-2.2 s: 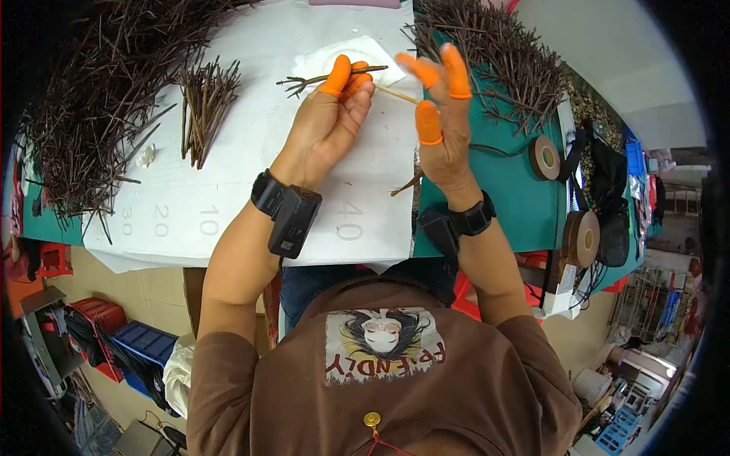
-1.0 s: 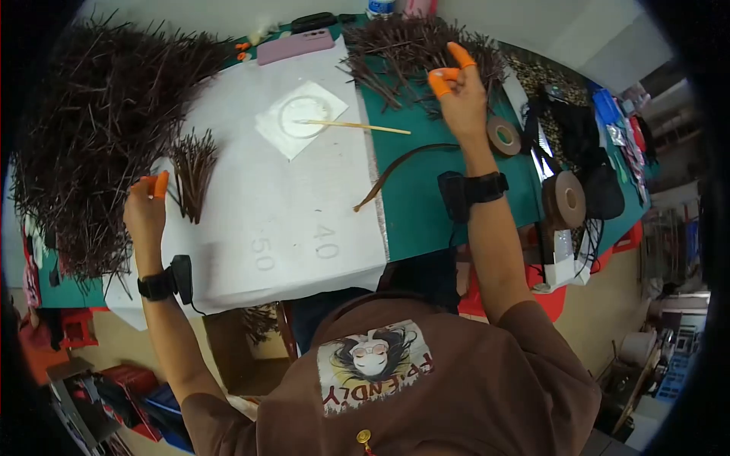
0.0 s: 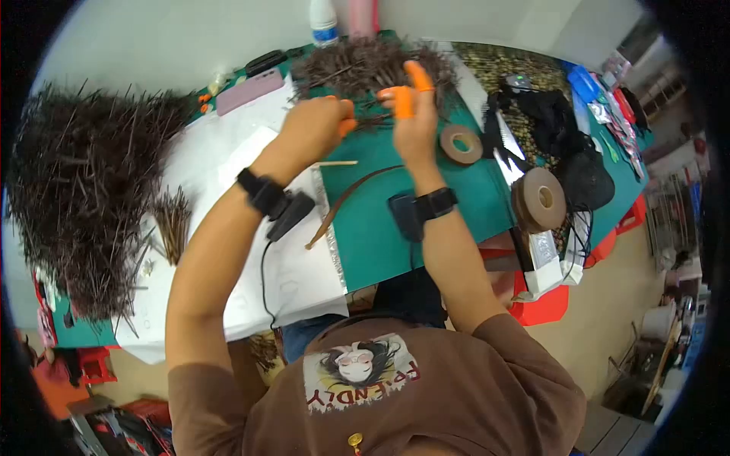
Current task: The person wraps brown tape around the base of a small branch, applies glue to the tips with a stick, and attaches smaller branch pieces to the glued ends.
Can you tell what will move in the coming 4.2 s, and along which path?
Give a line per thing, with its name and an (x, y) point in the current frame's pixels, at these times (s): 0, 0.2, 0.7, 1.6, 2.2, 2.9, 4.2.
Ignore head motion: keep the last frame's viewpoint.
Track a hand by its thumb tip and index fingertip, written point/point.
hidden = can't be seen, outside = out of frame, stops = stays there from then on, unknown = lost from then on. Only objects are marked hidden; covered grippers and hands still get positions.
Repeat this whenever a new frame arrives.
small forked brown twig: (367, 121) (374, 100) (326, 124) (259, 167) (256, 164) (261, 166) (261, 157)
left hand: (353, 124)/(346, 120) (370, 109)/(369, 95) (280, 165)/(276, 142) (247, 178)/(259, 174) (248, 175)/(258, 163) (248, 176)/(260, 170) (258, 172)/(268, 165)
right hand: (405, 90)/(411, 68) (382, 96)/(395, 69) (353, 91)/(341, 80) (271, 198)/(260, 159) (315, 126)/(278, 124) (300, 168)/(272, 156) (306, 148)/(284, 130)

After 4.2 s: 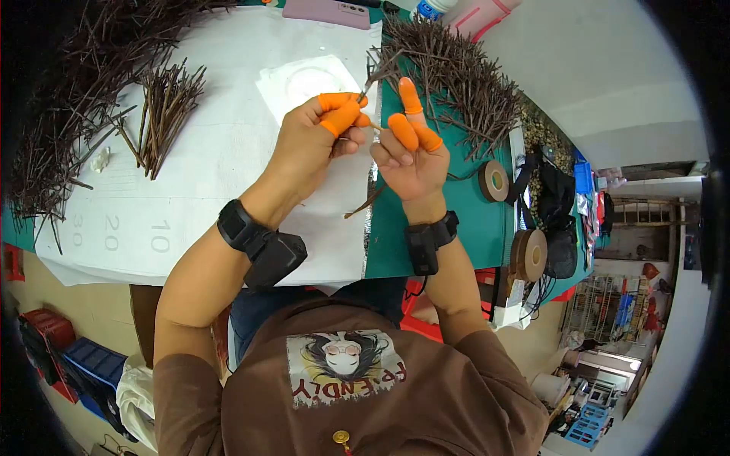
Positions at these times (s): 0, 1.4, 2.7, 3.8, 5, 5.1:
small forked brown twig: (364, 93) (354, 101) (356, 90) (343, 82) (322, 70) (324, 71)
thin wooden glue stick: (375, 127) (375, 127) (375, 127) (375, 127) (347, 112) (350, 113)
left hand: (351, 107)/(362, 106) (349, 112)/(351, 105) (347, 106)/(349, 98) (337, 96)/(339, 96) (312, 83)/(322, 81) (314, 83)/(324, 82)
right hand: (425, 119)/(405, 84) (396, 122)/(382, 103) (419, 115)/(423, 84) (408, 122)/(436, 83) (372, 124)/(378, 112) (367, 124)/(372, 112)

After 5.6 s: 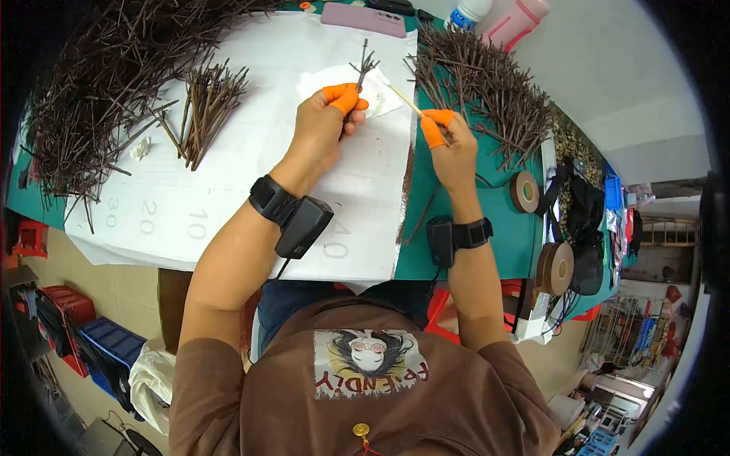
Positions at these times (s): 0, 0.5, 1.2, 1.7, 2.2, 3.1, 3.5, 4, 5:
small forked brown twig: (359, 83) (376, 97) (350, 79) (347, 77) (378, 89) (397, 193) (383, 191) (195, 185) (33, 202)
thin wooden glue stick: (408, 101) (409, 110) (417, 105) (415, 116) stops
small roll of brown tape: (525, 192) (525, 192) (525, 192) (525, 192) (525, 192) (525, 192) (525, 192) (521, 202) (514, 181)
loose strip of brown tape: (424, 209) (424, 209) (424, 209) (424, 209) (450, 208) (425, 204) (439, 205) (451, 221) (387, 185)
left hand: (352, 91)/(359, 90) (364, 105)/(373, 103) (343, 90)/(350, 86) (344, 85)/(349, 82) (369, 97)/(374, 95) (382, 212)/(390, 195) (365, 215)/(382, 195) (174, 212)/(200, 184) (31, 221)/(33, 189)
right hand: (425, 124)/(427, 117) (423, 127)/(427, 118) (431, 124)/(434, 113) (462, 122)/(464, 111) (435, 209)/(434, 198) (433, 210)/(430, 203) (477, 205)/(483, 185) (549, 217)/(556, 205) (533, 179)/(533, 167)

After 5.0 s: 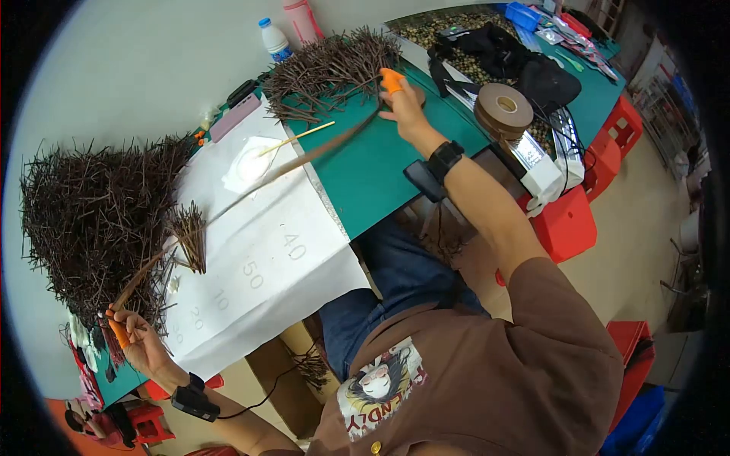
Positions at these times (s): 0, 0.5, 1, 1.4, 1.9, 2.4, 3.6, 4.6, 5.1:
small forked brown twig: (109, 315) (117, 288) (153, 171) (142, 180) (239, 138) (243, 135) (253, 150) (253, 151) (256, 145)
loose strip of brown tape: (251, 189) (238, 200) (226, 171) (270, 163) (296, 164) (256, 140) (271, 148) stops
left hand: (111, 325)/(107, 309) (125, 303)/(123, 280) (149, 193)/(162, 174) (140, 197)/(151, 179) (235, 151)/(244, 143) (241, 147)/(246, 140) (253, 161)/(255, 155) (253, 161)/(255, 155) (254, 159)/(259, 151)
right hand: (387, 83)/(387, 77) (392, 57)/(392, 48) (267, 198)/(233, 169) (436, 148)/(398, 91) (277, 122)/(273, 115) (266, 136)/(267, 139) (273, 163)/(271, 150) (269, 154)/(267, 158) (276, 148)/(275, 158)

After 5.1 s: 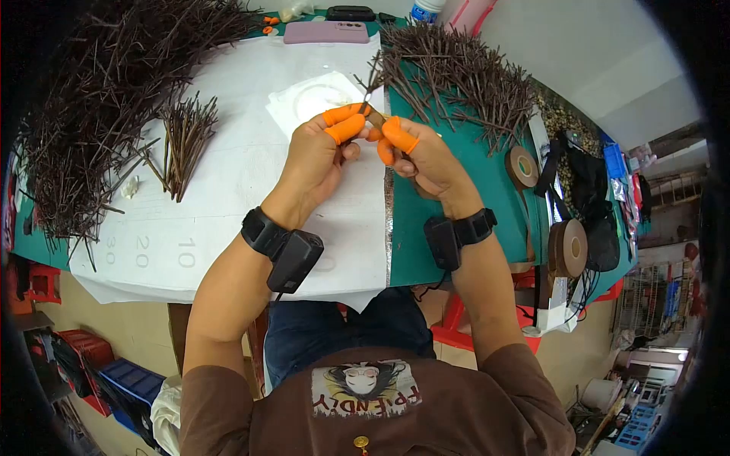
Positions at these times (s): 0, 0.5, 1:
small forked brown twig: (365, 103) (327, 82) (295, 71)
loose strip of brown tape: (376, 119) (382, 112) (432, 104)
left hand: (351, 117)/(361, 110) (320, 99)/(327, 88) (295, 84)/(302, 79)
right hand: (389, 128)/(374, 135) (425, 144)/(420, 143) (546, 152)/(535, 167)

